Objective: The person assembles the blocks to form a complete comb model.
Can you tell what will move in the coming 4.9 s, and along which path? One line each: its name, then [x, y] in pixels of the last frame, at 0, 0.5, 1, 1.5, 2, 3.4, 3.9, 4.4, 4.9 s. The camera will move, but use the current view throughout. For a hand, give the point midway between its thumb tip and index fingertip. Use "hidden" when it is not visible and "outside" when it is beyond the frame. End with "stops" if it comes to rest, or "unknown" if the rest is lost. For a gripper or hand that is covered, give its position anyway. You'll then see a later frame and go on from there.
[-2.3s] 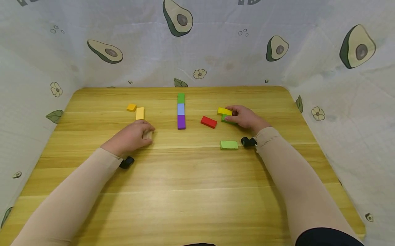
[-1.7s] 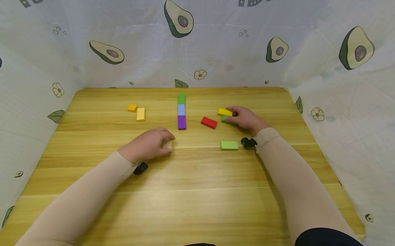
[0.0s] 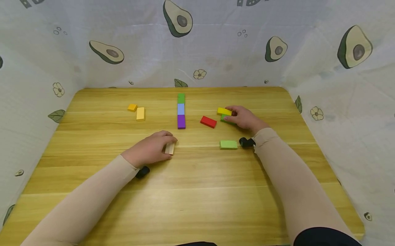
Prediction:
plain wooden block: [170, 148] [175, 149] [178, 144] stops
left hand: [181, 150] [183, 149] [187, 145] [188, 142] [188, 142] [189, 142] [187, 141] [137, 102] [137, 108]

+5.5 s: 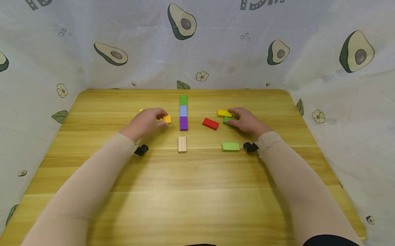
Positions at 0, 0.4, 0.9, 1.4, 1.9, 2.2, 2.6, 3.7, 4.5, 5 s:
small orange square block: [167, 119] [179, 128] [182, 131] [182, 133] [183, 133] [184, 133] [184, 132] hidden hidden hidden
left hand: [173, 120] [186, 130] [189, 134] [190, 135] [189, 142] [190, 142] [191, 141] [203, 125] [221, 124] [216, 125]

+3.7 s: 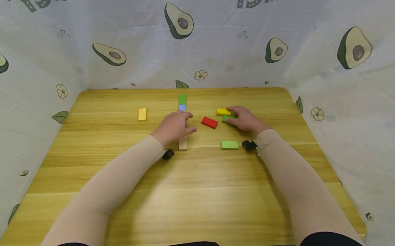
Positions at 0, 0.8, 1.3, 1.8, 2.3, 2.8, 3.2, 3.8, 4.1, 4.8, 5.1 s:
red block: [209, 122] [212, 122] [210, 124] [192, 138] [176, 166] [180, 166] [181, 161] stops
left hand: [202, 124] [219, 123] [215, 124] [195, 141] [186, 167] [186, 168] [188, 166] [188, 165] [188, 163] [190, 149] [190, 150]

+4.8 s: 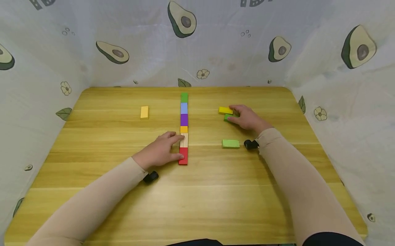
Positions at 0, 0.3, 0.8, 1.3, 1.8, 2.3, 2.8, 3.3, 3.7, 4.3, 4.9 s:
green block: [231, 118] [231, 118] [231, 119] [213, 103] [201, 97] [196, 98] stops
right hand: [236, 112] [240, 115] [241, 119] [223, 104] [212, 97] [206, 98] [204, 98] [203, 98] [207, 95] [233, 106] [239, 114]

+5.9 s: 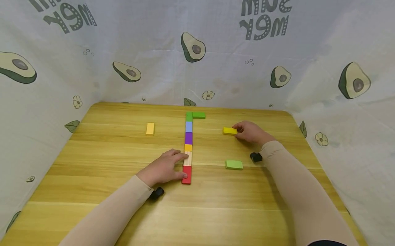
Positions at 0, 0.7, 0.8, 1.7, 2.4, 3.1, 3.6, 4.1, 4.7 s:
bright yellow block: [230, 131] [215, 123] [211, 122] [200, 122] stops
right hand: [242, 132] [228, 124] [224, 123] [212, 123] [210, 123] [211, 122] [215, 124] [228, 135] [236, 146]

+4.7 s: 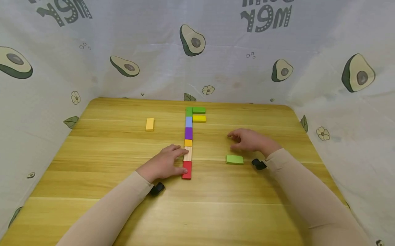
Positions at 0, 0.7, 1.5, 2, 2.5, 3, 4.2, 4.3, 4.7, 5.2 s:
light green block: [235, 159] [235, 159] [235, 159] [235, 159] [235, 159] [235, 159] [221, 137] [216, 133] [202, 126] [199, 126]
right hand: [236, 143] [236, 145] [235, 144] [236, 143] [235, 143] [235, 143] [230, 138] [225, 134] [211, 127] [208, 127]

